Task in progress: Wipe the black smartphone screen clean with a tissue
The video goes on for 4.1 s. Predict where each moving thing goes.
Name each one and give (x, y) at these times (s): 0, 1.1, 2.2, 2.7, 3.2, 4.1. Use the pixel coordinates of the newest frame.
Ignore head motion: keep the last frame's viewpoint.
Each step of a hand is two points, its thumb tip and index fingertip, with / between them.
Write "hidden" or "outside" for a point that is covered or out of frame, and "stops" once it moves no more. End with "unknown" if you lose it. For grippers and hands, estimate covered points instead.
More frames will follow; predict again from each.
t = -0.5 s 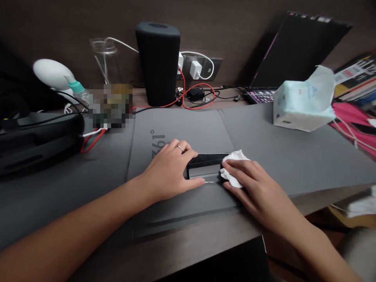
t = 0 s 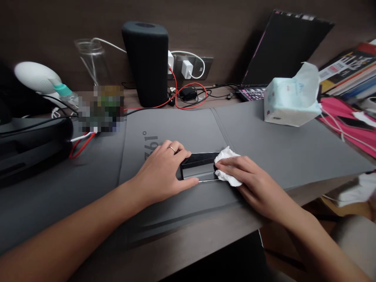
crumpled white tissue: (228, 166) (216, 165) (218, 163) (218, 164) (217, 172) (221, 166)
right hand: (238, 181)/(216, 169) (230, 174)/(210, 169) (228, 171)/(211, 167) (221, 178)/(206, 168) (229, 185)/(207, 176) (232, 176)/(208, 172)

